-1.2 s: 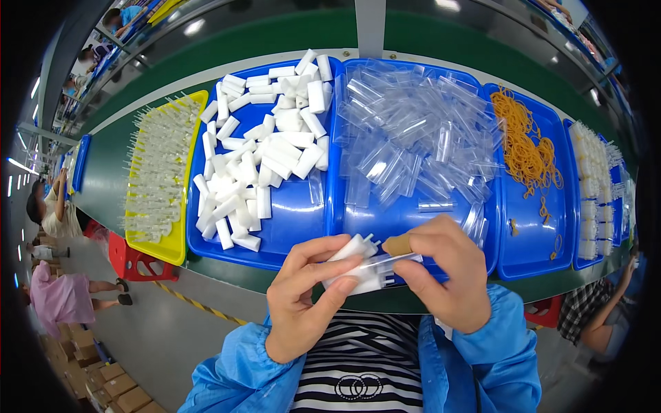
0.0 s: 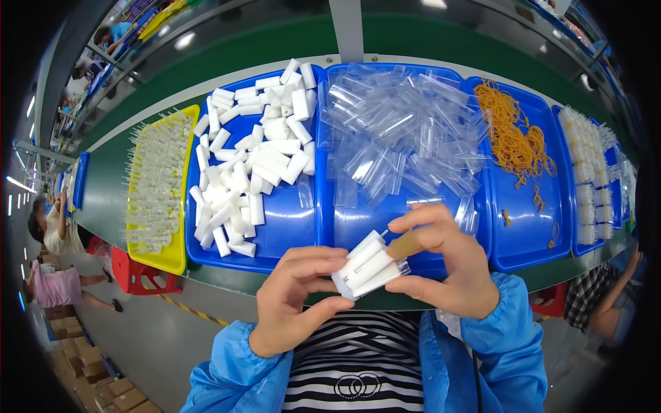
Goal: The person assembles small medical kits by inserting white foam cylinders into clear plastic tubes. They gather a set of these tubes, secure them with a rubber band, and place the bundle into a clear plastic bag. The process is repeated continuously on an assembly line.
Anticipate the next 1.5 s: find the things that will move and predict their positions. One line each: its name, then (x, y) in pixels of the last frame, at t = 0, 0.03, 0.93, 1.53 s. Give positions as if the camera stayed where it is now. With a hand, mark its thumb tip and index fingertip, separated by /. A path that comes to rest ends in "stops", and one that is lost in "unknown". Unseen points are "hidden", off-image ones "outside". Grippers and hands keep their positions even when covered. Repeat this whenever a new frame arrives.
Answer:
clear plastic tube: hidden hidden (437, 222) (387, 238)
left hand: (349, 307)/(336, 257) (348, 307)/(336, 260) (349, 284)/(356, 255) (352, 283)/(355, 257)
right hand: (390, 289)/(395, 250) (391, 290)/(394, 254) (441, 251)/(450, 226) (389, 258)/(393, 209)

